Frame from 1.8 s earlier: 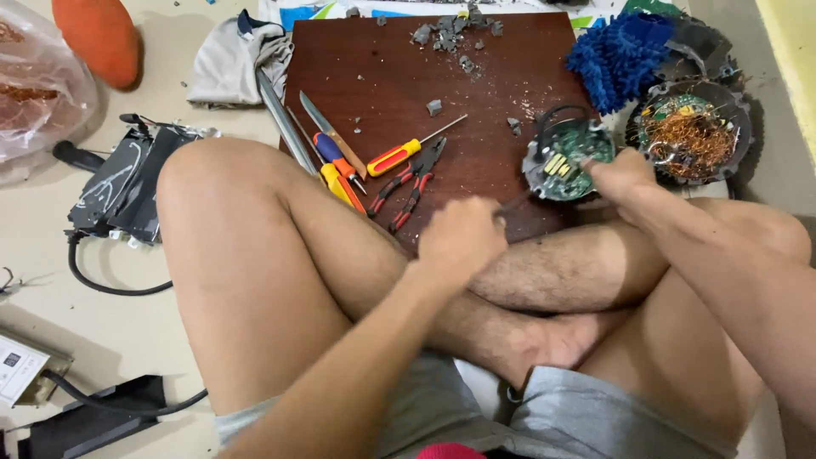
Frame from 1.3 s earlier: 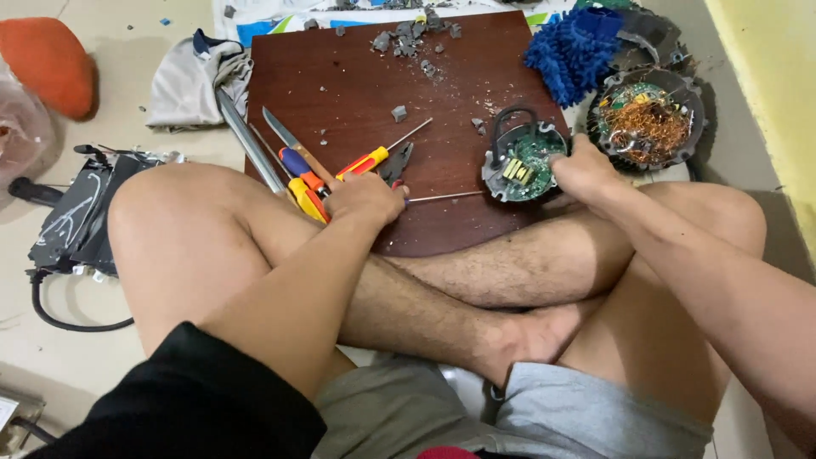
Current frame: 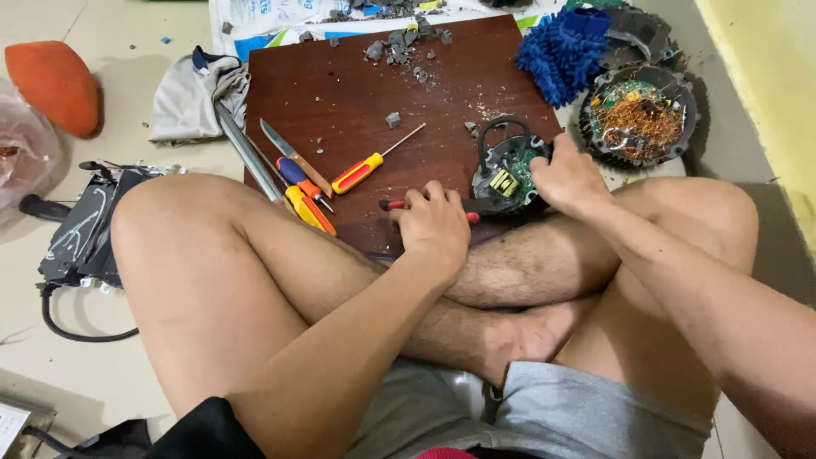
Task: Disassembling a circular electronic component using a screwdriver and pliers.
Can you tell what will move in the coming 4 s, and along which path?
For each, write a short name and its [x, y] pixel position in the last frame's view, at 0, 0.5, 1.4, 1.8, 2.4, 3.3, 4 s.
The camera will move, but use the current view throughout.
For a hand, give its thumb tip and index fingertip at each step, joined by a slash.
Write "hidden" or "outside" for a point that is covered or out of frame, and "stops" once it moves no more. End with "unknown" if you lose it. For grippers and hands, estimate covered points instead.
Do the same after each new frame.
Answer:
round housing with green circuit board: [513, 175] [508, 180] [494, 183] [497, 183] [499, 189] [495, 186] [482, 194]
red and black pliers: [456, 208] [448, 216] [453, 247] [462, 218] [454, 211] [437, 207] [408, 231]
left hand: [451, 212]/[442, 200] [459, 219]/[450, 209] [479, 242]/[470, 252] [440, 232]/[443, 226] [427, 225]/[431, 218] [411, 216]/[412, 208] [450, 235]/[432, 229]
right hand: [529, 165]/[544, 154] [532, 167]/[548, 162] [519, 168]/[526, 156] [520, 167]/[525, 151] [532, 182]/[530, 144] [576, 130]/[562, 130] [508, 198]/[521, 172]

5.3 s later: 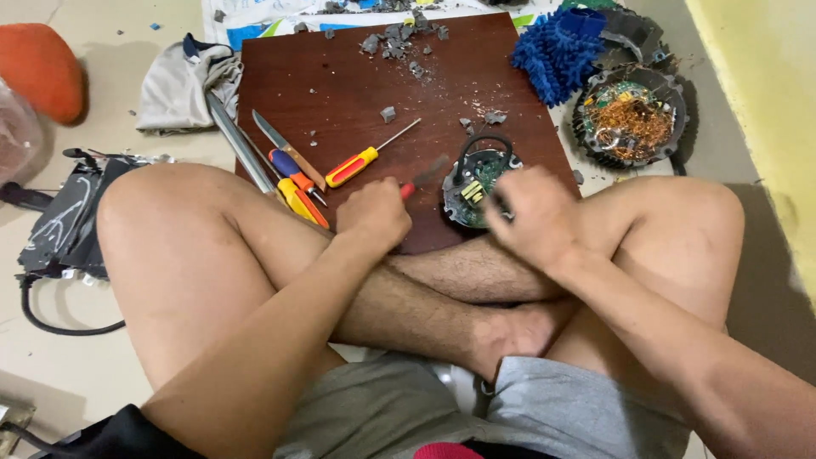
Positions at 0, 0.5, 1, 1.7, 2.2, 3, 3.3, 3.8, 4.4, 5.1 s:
red and black pliers: [409, 187] [418, 198] [419, 199] [418, 203] [418, 202] [431, 207] [442, 202] [446, 206] [446, 207] [453, 215]
left hand: [395, 207]/[390, 196] [407, 223]/[396, 212] [406, 224]/[397, 212] [399, 227]/[399, 219] [404, 224]/[396, 216] [416, 210]/[415, 202] [431, 205]/[425, 191] [432, 210]/[428, 192] [429, 211]/[427, 197] [444, 210]/[440, 216]
right hand: [488, 205]/[499, 201] [468, 233]/[467, 230] [471, 241]/[463, 232] [594, 77]/[628, 105] [491, 183]/[514, 163] [513, 162]/[518, 155] [500, 169]/[503, 168] [500, 174]/[502, 176] [501, 174]/[508, 180] [506, 173]/[509, 173]

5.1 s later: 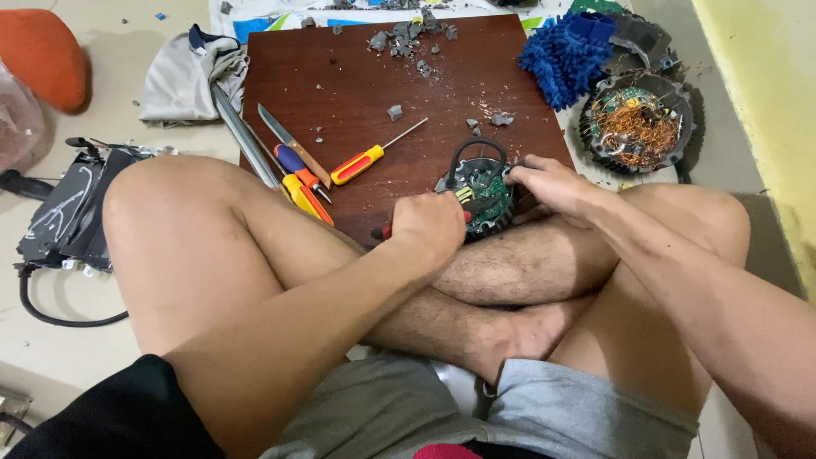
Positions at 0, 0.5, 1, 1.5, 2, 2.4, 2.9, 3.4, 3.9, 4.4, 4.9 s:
round housing with green circuit board: [478, 198] [478, 197] [475, 196] [474, 196] [476, 197] [476, 197] [500, 169] [511, 163] [502, 171] [500, 176] [495, 174]
red and black pliers: [459, 217] [451, 207] [443, 210] [442, 216] [426, 187] [376, 161] [383, 181] stops
long screwdriver with dark blue handle: hidden hidden hidden hidden hidden hidden hidden hidden [421, 213] [370, 226] [370, 226]
blue and orange screwdriver: [292, 162] [292, 162] [292, 162] [292, 162] [292, 162] [292, 162] [292, 162] [292, 162] [292, 162] [291, 156] [316, 154]
knife with wooden handle: [292, 143] [292, 143] [292, 143] [292, 143] [292, 143] [292, 143] [292, 143] [292, 143] [292, 143] [283, 132] [313, 131]
left hand: [448, 211]/[445, 217] [456, 227]/[443, 226] [420, 216]/[417, 209] [423, 224]/[421, 216] [418, 211]/[412, 197] [387, 181]/[373, 186] [418, 242]/[410, 228] [412, 246]/[393, 235] [414, 199]/[383, 209] [317, 157]/[304, 154] [355, 178]/[338, 172]
right hand: [512, 176]/[515, 176] [516, 176]/[519, 175] [503, 221]/[489, 184] [497, 213]/[495, 200] [544, 163]/[553, 158] [595, 109]/[581, 117] [533, 165]/[541, 150] [526, 170]/[551, 153] [526, 171]/[544, 151] [528, 165]/[534, 158] [526, 166]/[524, 161]

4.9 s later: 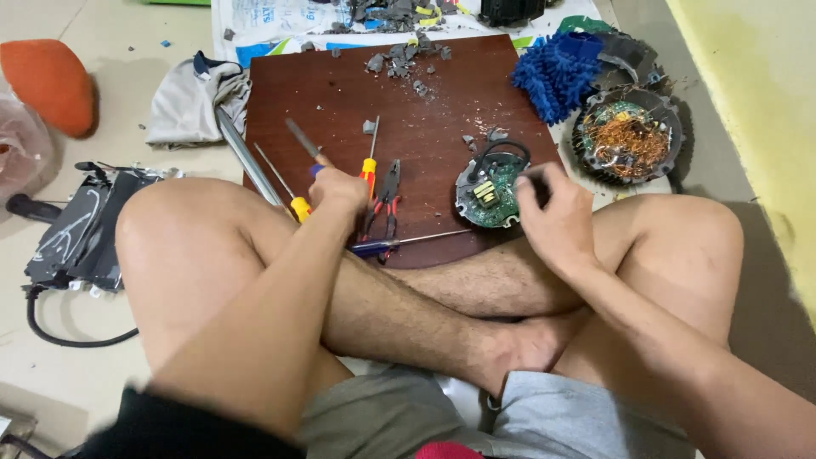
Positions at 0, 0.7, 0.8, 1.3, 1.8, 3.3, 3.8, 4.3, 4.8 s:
blue and orange screwdriver: [318, 173] [525, 150] [536, 143] [501, 166] [467, 171] [516, 158] [492, 169] stops
silver metal tube: [249, 159] [249, 159] [249, 159] [249, 159] [249, 159] [424, 161] [451, 238] [464, 238] [464, 192]
knife with wooden handle: [314, 150] [339, 147] stops
left hand: [356, 195]/[338, 189] [448, 239]/[447, 237] [452, 246]/[451, 245] [464, 220]/[452, 208] [385, 191]/[362, 187] [426, 187]/[419, 187] [454, 247]/[440, 233] [463, 257]/[441, 278] [465, 232]/[437, 255]
right hand: [521, 181]/[519, 176] [497, 178]/[511, 175] [513, 163]/[521, 160] [489, 185]/[501, 175] [475, 202]/[483, 176] [486, 190]/[484, 172] [483, 199]/[486, 190] [481, 199]/[491, 189] [484, 192]/[488, 189]

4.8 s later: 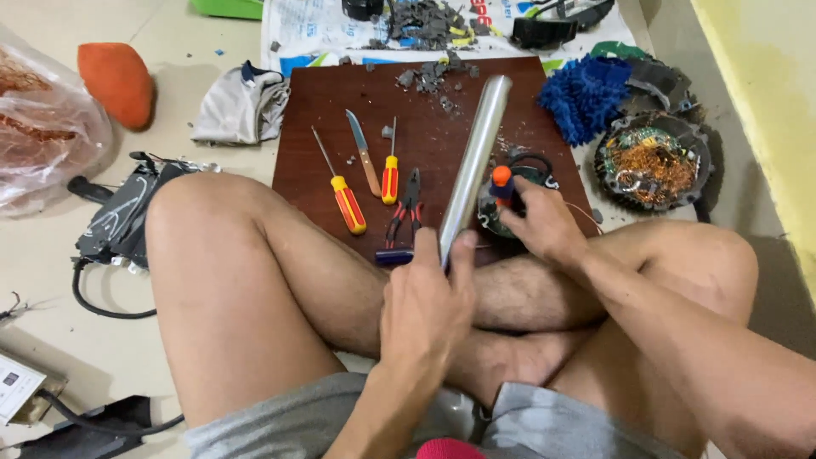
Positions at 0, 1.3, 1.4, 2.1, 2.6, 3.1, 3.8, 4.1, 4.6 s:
blue and orange screwdriver: [501, 185] [510, 188] [521, 177] [544, 180] [525, 181] [522, 187] [524, 197] stops
silver metal tube: [464, 198] [486, 190] [483, 191] [465, 207] [476, 217] [492, 178] [510, 166] [507, 183] [508, 178]
left hand: [469, 239]/[441, 260] [488, 234]/[465, 250] [486, 234]/[466, 250] [467, 243]/[450, 259] [477, 250]/[459, 267] [494, 217]/[467, 236] [510, 225]/[484, 240] stops
right hand: [499, 206]/[503, 204] [502, 208]/[508, 193] [505, 202]/[515, 192] [520, 203]/[523, 194] [512, 208]/[520, 204] [507, 207]/[521, 205] [496, 200]/[512, 197] [502, 205]/[509, 192] [507, 211]/[515, 193]

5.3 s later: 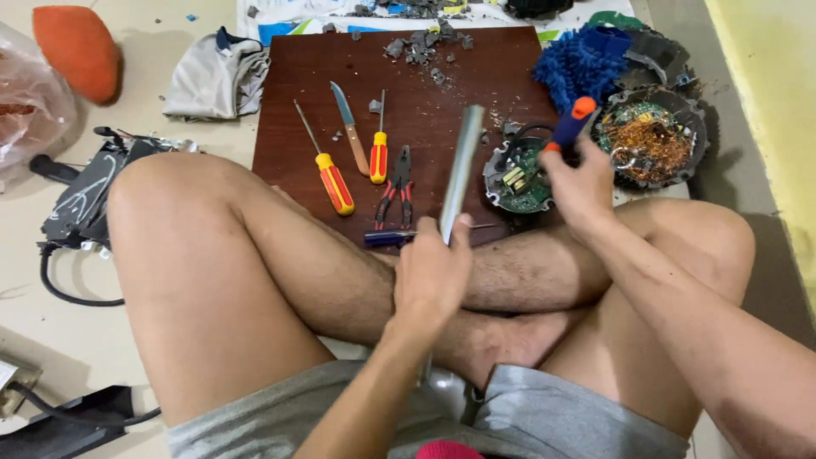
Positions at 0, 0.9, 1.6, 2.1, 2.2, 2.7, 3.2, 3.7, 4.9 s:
round housing with green circuit board: [522, 176] [522, 176] [524, 193] [515, 195] [514, 195] [512, 194] [502, 196] [509, 192] [491, 200]
blue and orange screwdriver: [569, 128] [461, 197] [478, 210] [476, 216] [466, 224] hidden hidden hidden [467, 223]
silver metal tube: [450, 217] [435, 129] stops
left hand: [462, 222]/[445, 238] [475, 192]/[466, 194] [486, 210]/[480, 209] [478, 215]/[477, 212] [469, 222]/[472, 218] [502, 228]/[499, 231] [479, 229]/[481, 237] [478, 227]/[474, 228] [459, 240]/[458, 234]
right hand: [544, 149]/[547, 145] [545, 143]/[588, 115] [532, 204]/[550, 185] [534, 209]/[548, 184] [534, 206]/[548, 184] [529, 207]/[541, 181] [524, 207]/[538, 174] [537, 203]/[544, 160] [520, 208]/[526, 175]

